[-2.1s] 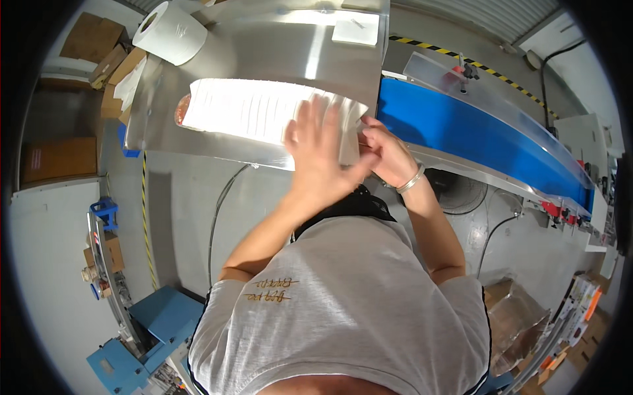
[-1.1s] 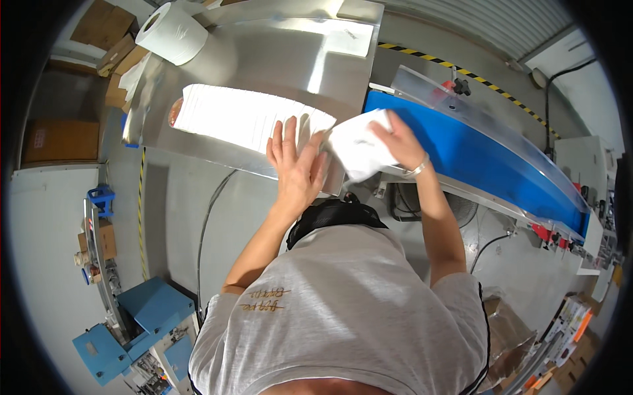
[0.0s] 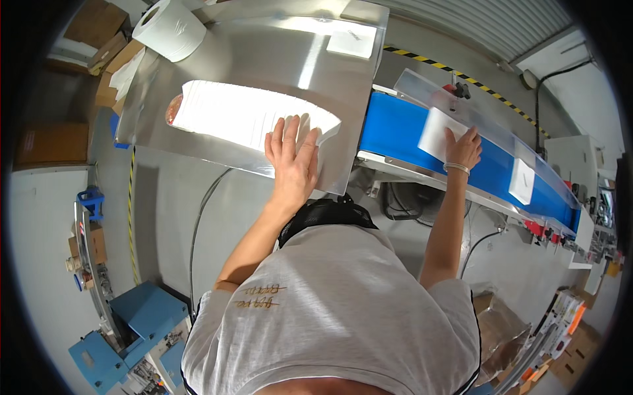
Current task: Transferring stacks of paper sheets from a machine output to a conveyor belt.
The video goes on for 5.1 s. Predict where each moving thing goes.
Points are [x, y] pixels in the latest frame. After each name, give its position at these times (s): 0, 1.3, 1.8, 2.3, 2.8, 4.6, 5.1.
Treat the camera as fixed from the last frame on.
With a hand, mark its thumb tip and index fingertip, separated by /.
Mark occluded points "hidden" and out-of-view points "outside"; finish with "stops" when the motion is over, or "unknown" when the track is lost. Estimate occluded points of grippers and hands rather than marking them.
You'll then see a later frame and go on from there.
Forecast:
white paper stack: [442, 136] [563, 210] [563, 210] [563, 210] hidden hidden hidden
white paper stack: hidden [401, 125] [483, 156] [483, 156] [483, 156] hidden hidden
white paper stack: hidden [315, 124] [336, 136] [456, 144] [456, 144] [456, 144] hidden
white paper stack: hidden hidden hidden [292, 129] [419, 131] [543, 210] [543, 210]
white paper stack: hidden hidden hidden hidden hidden [267, 133] [370, 134]
left hand: [310, 152]/[317, 133] [297, 144]/[300, 125] [302, 148]/[304, 128] [296, 149]/[306, 130] [291, 145]/[296, 124] [285, 148]/[294, 129] [271, 145]/[272, 124]
right hand: [443, 126]/[466, 123] [416, 117]/[420, 123] [345, 133]/[345, 121] [371, 132]/[377, 106] [434, 128]/[443, 128] [352, 134]/[354, 109] [397, 122]/[404, 123]

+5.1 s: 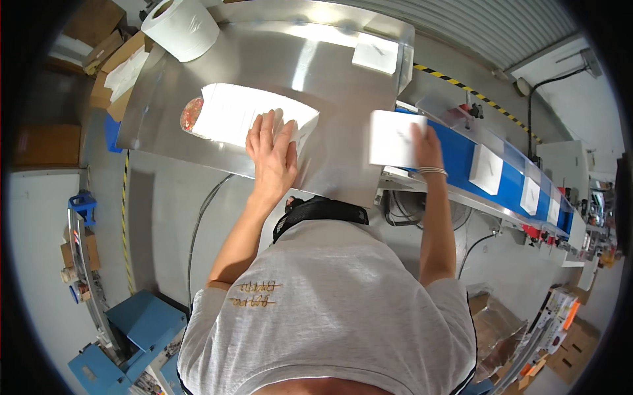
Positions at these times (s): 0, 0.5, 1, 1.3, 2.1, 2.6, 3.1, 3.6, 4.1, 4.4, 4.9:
white paper stack: [397, 138] [550, 213] [550, 213] [550, 213] [550, 213] [550, 213] [550, 213] hidden hidden hidden hidden
white paper stack: [309, 126] [311, 133] [441, 198] [547, 205] [547, 205] [547, 205] [547, 205] [547, 205] hidden hidden hidden
white paper stack: hidden hidden [298, 155] [292, 151] [532, 198] [532, 198] [532, 198] [532, 198] [532, 198] [532, 198] hidden
white paper stack: hidden hidden hidden hidden [283, 132] [423, 143] [544, 195] stops
white paper stack: hidden hidden hidden hidden hidden [298, 124] [321, 123] [444, 152] [513, 166] stops
white paper stack: hidden hidden hidden hidden hidden hidden hidden [303, 120] [336, 127] [442, 145] [490, 168]
left hand: [290, 147]/[293, 125] [293, 153]/[300, 135] [286, 181]/[285, 159] [280, 164]/[286, 146] [285, 145]/[295, 131] [278, 135]/[281, 115] [296, 140]/[303, 121] [282, 138]/[288, 117] [298, 132]/[298, 114] [284, 130]/[287, 111] [289, 134]/[294, 116]
right hand: [410, 128]/[416, 130] [328, 142]/[324, 116] [457, 175]/[476, 174] [318, 152]/[315, 125] [351, 135]/[354, 111] [438, 134]/[441, 142] [328, 133]/[327, 112] [454, 143]/[467, 146] [346, 125]/[346, 108] [449, 143]/[459, 143] [322, 125]/[322, 102]

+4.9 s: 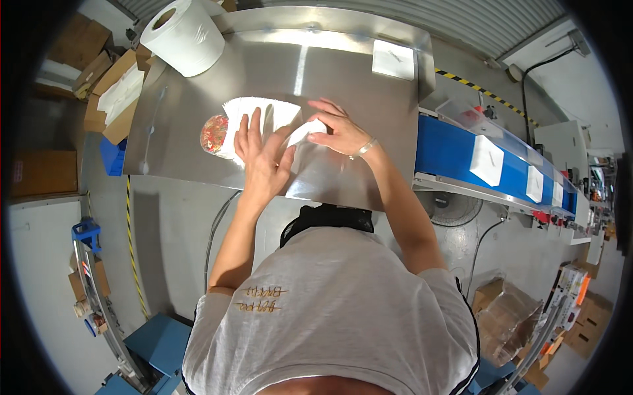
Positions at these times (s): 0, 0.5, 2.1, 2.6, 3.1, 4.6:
white paper stack: [307, 131] [444, 145] [543, 199] [543, 199] [543, 199] hidden
white paper stack: hidden [283, 130] [528, 196] [528, 196] [528, 196] hidden
white paper stack: hidden hidden [351, 139] [465, 160] stops
white paper stack: hidden hidden [274, 136] [272, 132] [329, 132] [542, 174]
white paper stack: hidden hidden hidden hidden [268, 129] [445, 148]
left hand: [284, 150]/[286, 131] [270, 154]/[274, 134] [257, 146]/[253, 126] [253, 155]/[259, 139] [253, 139]/[235, 116] [327, 171]/[327, 148]
right hand: [315, 135]/[312, 112] [451, 139]/[465, 135] [367, 124]/[366, 120] [382, 130]/[390, 108] [339, 122]/[336, 114] [439, 141]/[441, 133]

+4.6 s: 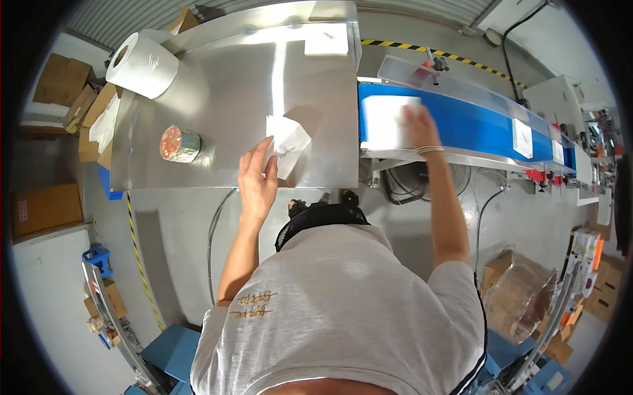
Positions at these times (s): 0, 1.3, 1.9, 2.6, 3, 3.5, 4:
white paper stack: [390, 121] [530, 153] [530, 153] hidden hidden hidden hidden
white paper stack: [293, 146] [275, 155] [272, 152] [424, 108] [503, 115] [550, 129] [550, 129]
white paper stack: [276, 133] [273, 139] [273, 137] [273, 129] [368, 120] [430, 127] [513, 125]
left hand: [273, 162]/[269, 141] [274, 170]/[281, 156] [268, 167]/[276, 153] [259, 147]/[265, 135] [339, 133]/[357, 125] [416, 109]/[423, 105] [425, 127]/[424, 118]
right hand: [401, 118]/[404, 110] [302, 157]/[292, 131] [299, 157]/[291, 138] [429, 103]/[429, 104] [484, 102]/[495, 97] [447, 110]/[431, 108] [528, 124]/[533, 126]

